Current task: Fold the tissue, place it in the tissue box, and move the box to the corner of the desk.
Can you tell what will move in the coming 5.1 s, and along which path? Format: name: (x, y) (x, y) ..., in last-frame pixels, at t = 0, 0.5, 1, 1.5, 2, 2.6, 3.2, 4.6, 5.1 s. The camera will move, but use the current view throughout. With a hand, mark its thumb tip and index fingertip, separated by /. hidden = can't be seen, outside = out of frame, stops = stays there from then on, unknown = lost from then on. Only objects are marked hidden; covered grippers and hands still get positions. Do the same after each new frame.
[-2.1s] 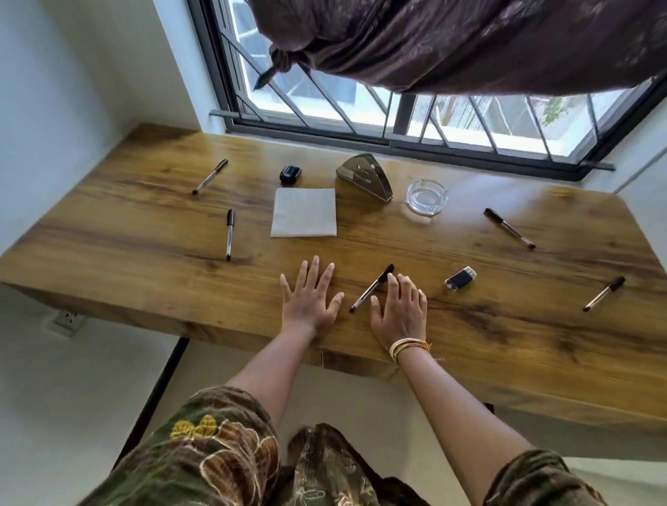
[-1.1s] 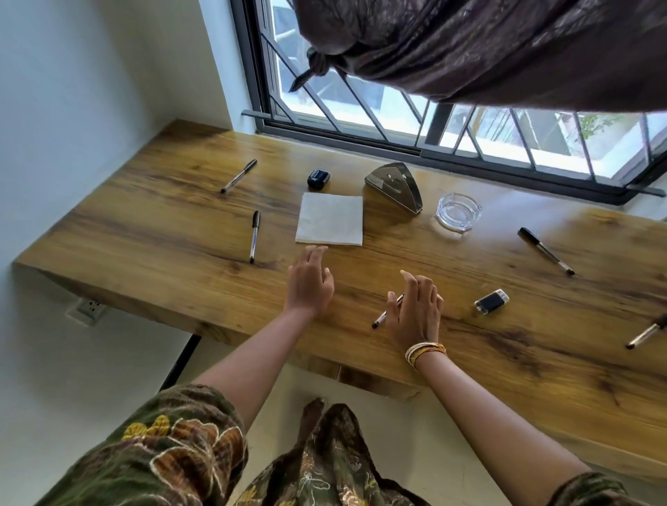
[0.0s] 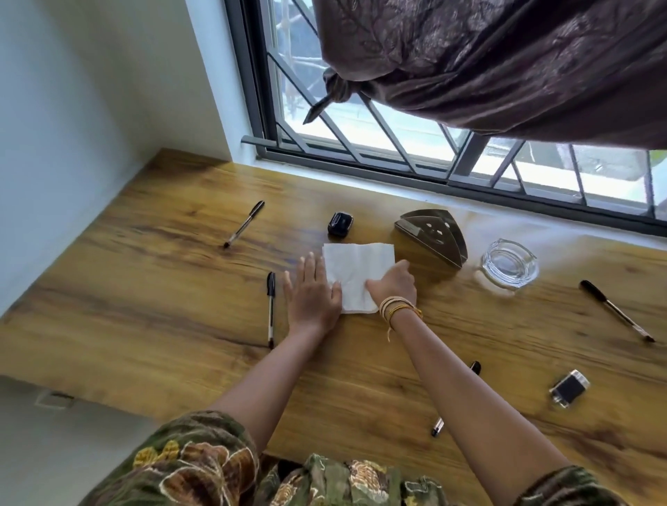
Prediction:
white paper tissue: (357, 275) (358, 275) (354, 262) (374, 246) (378, 265) (360, 261) (379, 267) (438, 216) (442, 224)
left hand: (335, 283)/(316, 256) (336, 282)/(318, 258) (335, 255)/(315, 239) (351, 235)/(369, 251) (357, 261)/(357, 256) (345, 250)/(366, 257) (365, 257)/(352, 237) (410, 214)/(408, 209) (409, 228)/(416, 212)
right hand: (367, 281)/(395, 270) (370, 276)/(394, 251) (369, 257)/(373, 248) (388, 246)/(383, 226) (409, 265)/(400, 248) (368, 270)/(369, 250) (398, 271)/(379, 252) (458, 231)/(460, 225) (456, 254)/(465, 240)

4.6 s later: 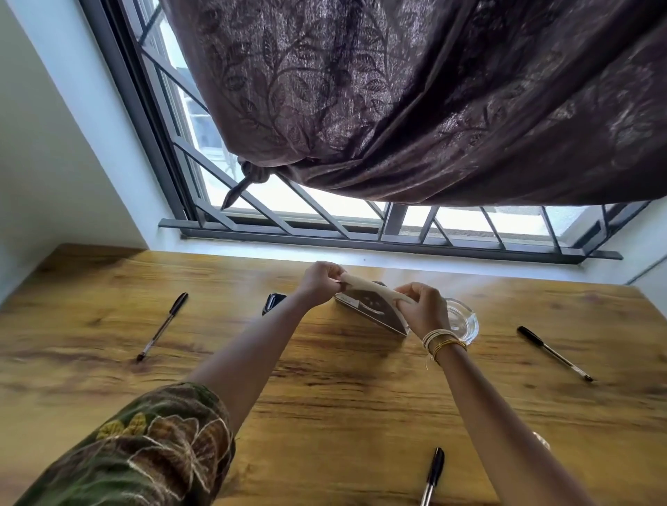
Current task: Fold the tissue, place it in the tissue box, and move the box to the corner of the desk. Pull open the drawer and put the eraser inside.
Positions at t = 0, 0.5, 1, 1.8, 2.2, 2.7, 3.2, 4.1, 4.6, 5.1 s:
white paper tissue: (373, 289) (379, 295) (377, 302) (274, 330) (155, 316) (26, 273) outside (7, 286) stops
metal smiley-face tissue holder: (371, 307) (375, 305) (366, 313) (265, 353) (141, 336) (31, 286) (1, 285) (14, 295) stops
left hand: (346, 288)/(344, 282) (348, 302)/(353, 282) (342, 312)/(338, 302) (233, 364)/(231, 354) (110, 345)/(108, 344) (11, 298)/(5, 310) (0, 304)/outside (88, 358)/(20, 359) (212, 467)/(173, 435) outside
right hand: (396, 301)/(396, 294) (398, 324)/(405, 306) (391, 324)/(393, 309) (296, 348)/(298, 334) (175, 321)/(180, 319) (104, 303)/(109, 290) (108, 324)/(112, 310) (155, 377)/(166, 338) (264, 479)/(274, 425) outside

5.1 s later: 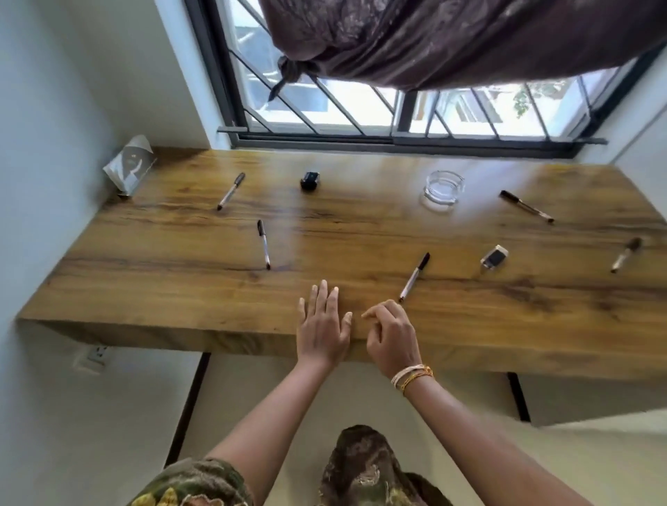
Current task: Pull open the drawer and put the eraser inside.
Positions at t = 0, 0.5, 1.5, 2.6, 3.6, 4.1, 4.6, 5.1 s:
wooden desk drawer: (511, 361) (544, 363) (568, 407) (604, 478) outside (606, 501) (547, 466) (547, 466)
left hand: (349, 312)/(333, 287) (360, 343)/(357, 310) (446, 414)/(435, 373) outside outside outside outside/(325, 478) (252, 388)/(243, 351)
right hand: (380, 325)/(367, 319) (449, 369)/(414, 362) (542, 436)/(537, 428) outside outside outside outside/(411, 467) (299, 375)/(322, 352)

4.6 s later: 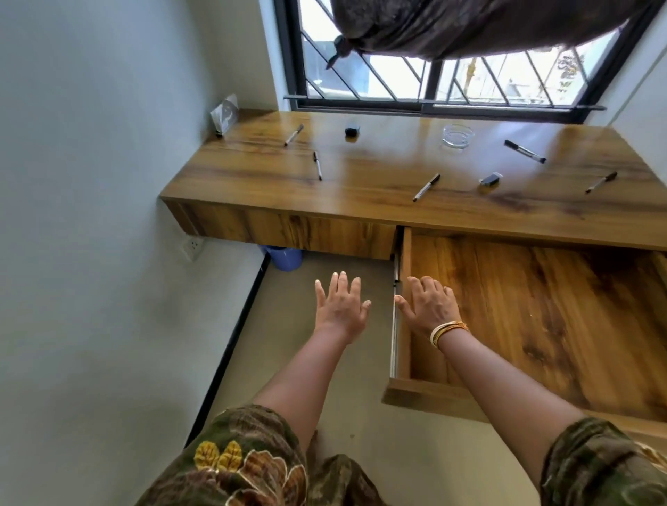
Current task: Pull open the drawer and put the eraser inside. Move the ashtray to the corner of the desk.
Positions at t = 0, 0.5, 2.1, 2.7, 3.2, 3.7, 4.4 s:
eraser in a dark sleeve: (490, 180) (490, 180) (461, 185) (429, 262) (424, 256) stops
left hand: (367, 299)/(354, 274) (310, 232)/(304, 214) (376, 200)/(378, 186) (365, 242)/(367, 212) (366, 247)/(368, 211) (365, 248)/(367, 212) (356, 205)/(357, 191)
right hand: (398, 297)/(411, 281) (340, 229)/(355, 223) (456, 192)/(469, 182) (426, 269)/(434, 270) (426, 261)/(428, 269) (436, 270)/(445, 279) (398, 197)/(396, 203)

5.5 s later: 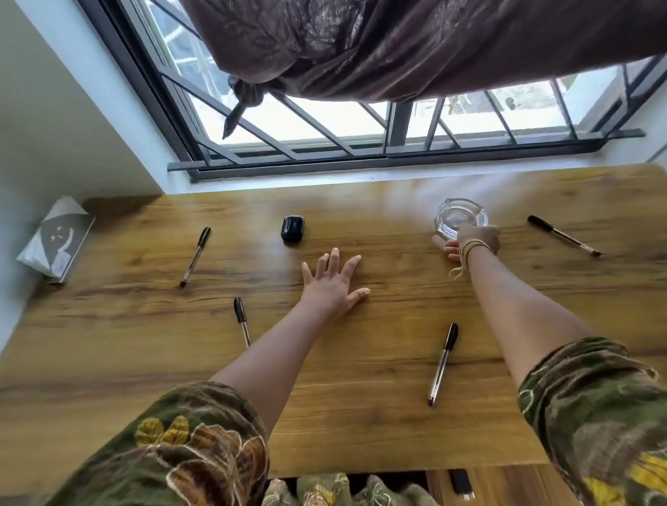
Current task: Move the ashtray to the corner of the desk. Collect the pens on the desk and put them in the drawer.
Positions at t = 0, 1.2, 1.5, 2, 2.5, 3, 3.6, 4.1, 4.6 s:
clear glass ashtray: (461, 219) (124, 319) (68, 335) (53, 326) (38, 332) stops
clear pen with black cap: (195, 257) (195, 257) (195, 257) (195, 257) (195, 257) (195, 257) (195, 255) (180, 269) (189, 297)
left hand: (366, 288)/(355, 255) (87, 340)/(95, 340) (34, 356)/(44, 358) (17, 350)/(26, 349) (5, 353)/outside (134, 313)/(134, 306) (182, 314)/(162, 286) (148, 294)/(153, 280) (180, 288)/(184, 288)
right hand: (460, 224)/(470, 236) (133, 318)/(140, 298) (75, 328)/(85, 310) (58, 319)/(71, 302) (70, 325)/(84, 308) (190, 289)/(183, 288) (180, 264)/(205, 258) (182, 279)/(189, 287) (186, 310)/(188, 314)

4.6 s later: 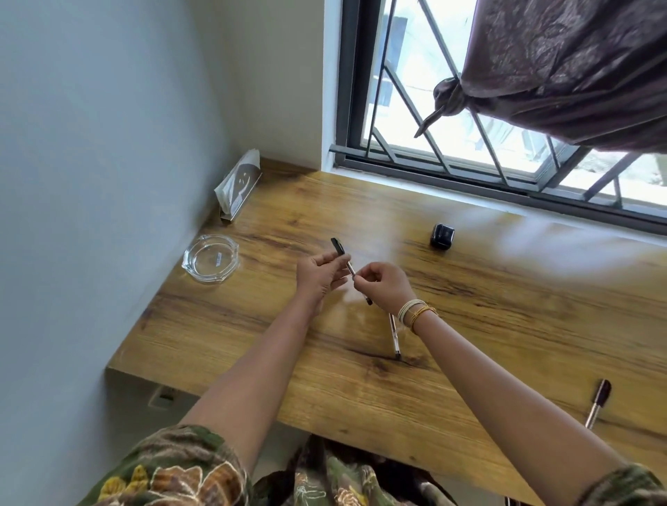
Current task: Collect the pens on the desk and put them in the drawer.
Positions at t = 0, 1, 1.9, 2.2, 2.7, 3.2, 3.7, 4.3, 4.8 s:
clear pen with black cap: (351, 270) (350, 294) (406, 340) (445, 369) (462, 381) (451, 354) (441, 316) (495, 283) (561, 281)
clear pen with black cap: (394, 334) (357, 292) (412, 337) (447, 364) (462, 376) (453, 350) (444, 317) (493, 285) (553, 284)
clear pen with black cap: (596, 410) (596, 410) (596, 410) (596, 410) (568, 390) (461, 348) (454, 316) (502, 283) (568, 283)
left hand: (349, 260)/(345, 261) (346, 286)/(351, 286) (413, 329)/(412, 331) (455, 359)/(449, 358) (471, 371)/(464, 368) (463, 343)/(456, 340) (452, 310)/(447, 308) (510, 280)/(506, 278) (580, 278)/(574, 274)
right hand: (354, 281)/(355, 285) (351, 287)/(350, 287) (436, 338)/(435, 338) (534, 385)/(544, 384) (573, 409)/(578, 385) (472, 357)/(469, 341) (455, 326)/(459, 316) (511, 284)/(509, 278) (643, 302)/(634, 289)

